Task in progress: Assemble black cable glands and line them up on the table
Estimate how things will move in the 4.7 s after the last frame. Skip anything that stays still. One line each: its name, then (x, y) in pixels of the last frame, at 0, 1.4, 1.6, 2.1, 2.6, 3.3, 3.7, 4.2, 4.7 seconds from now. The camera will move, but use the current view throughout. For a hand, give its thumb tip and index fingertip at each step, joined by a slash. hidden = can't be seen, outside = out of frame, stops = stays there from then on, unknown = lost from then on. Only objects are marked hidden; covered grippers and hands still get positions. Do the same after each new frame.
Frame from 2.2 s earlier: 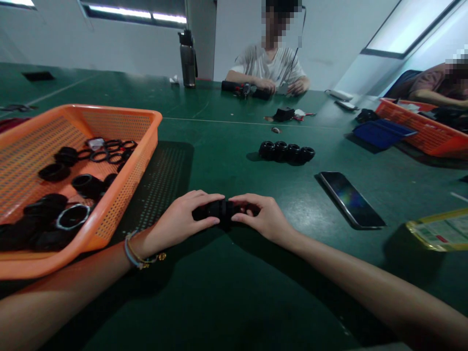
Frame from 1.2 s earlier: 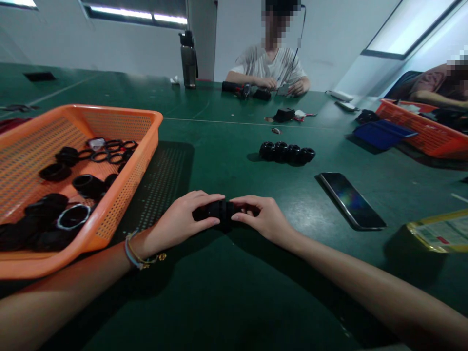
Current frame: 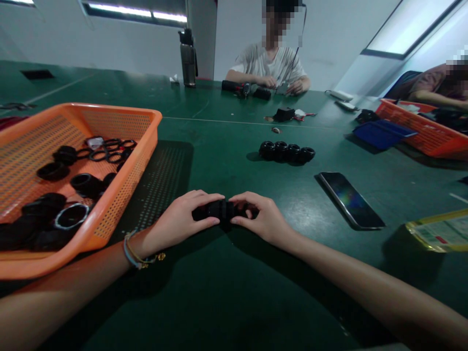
left hand: (217, 219)/(224, 199) (217, 219)/(224, 198) (218, 219)/(224, 198) (217, 219)/(224, 198) (218, 220)/(224, 197) (221, 226)/(223, 207) stops

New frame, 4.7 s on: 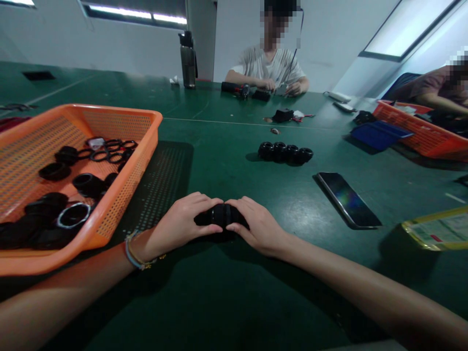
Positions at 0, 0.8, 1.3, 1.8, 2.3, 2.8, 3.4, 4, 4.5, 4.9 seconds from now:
right hand: (224, 223)/(222, 210) (225, 221)/(223, 208) (227, 228)/(225, 208) (226, 231)/(224, 209) (225, 230)/(224, 212) (223, 225)/(222, 212) (227, 233)/(224, 209) (226, 230)/(223, 206) (222, 221)/(223, 206) (222, 220)/(222, 207)

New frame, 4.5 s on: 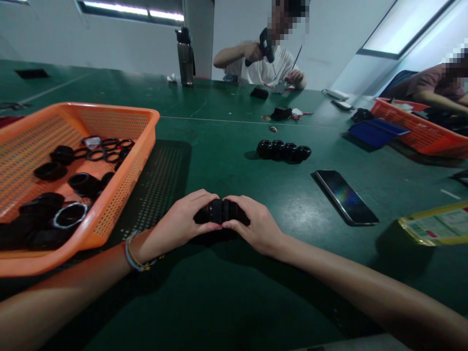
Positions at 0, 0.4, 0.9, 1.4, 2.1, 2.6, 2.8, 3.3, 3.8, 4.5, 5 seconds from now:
left hand: (224, 224)/(221, 206) (221, 222)/(220, 205) (221, 220)/(217, 204) (223, 217)/(216, 215) (222, 217)/(219, 209) (221, 218)/(221, 204) (219, 217)/(220, 207) (223, 217)/(221, 208) (222, 221)/(221, 205) stops
right hand: (220, 219)/(221, 205) (220, 219)/(220, 205) (219, 221)/(218, 201) (222, 225)/(219, 203) (222, 225)/(218, 203) (222, 221)/(217, 200) (220, 222)/(218, 203) (224, 219)/(220, 203) (224, 218)/(219, 206) (223, 217)/(219, 207) (231, 202)/(223, 202)

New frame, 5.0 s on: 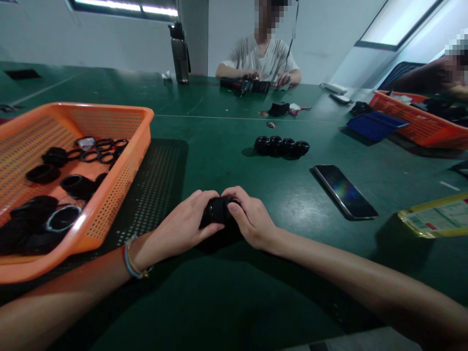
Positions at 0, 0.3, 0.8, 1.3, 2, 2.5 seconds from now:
black cable gland: (221, 210) (218, 206) (213, 199) stops
left hand: (221, 221)/(220, 202) (214, 203)/(219, 197) (204, 178)/(211, 200) (202, 184)/(212, 196) (210, 190)/(210, 197) (207, 180)/(219, 193)
right hand: (228, 201)/(221, 200) (228, 191)/(220, 195) (223, 187)/(214, 189) (225, 186)/(218, 191) (226, 186)/(221, 197) (225, 187)/(217, 189)

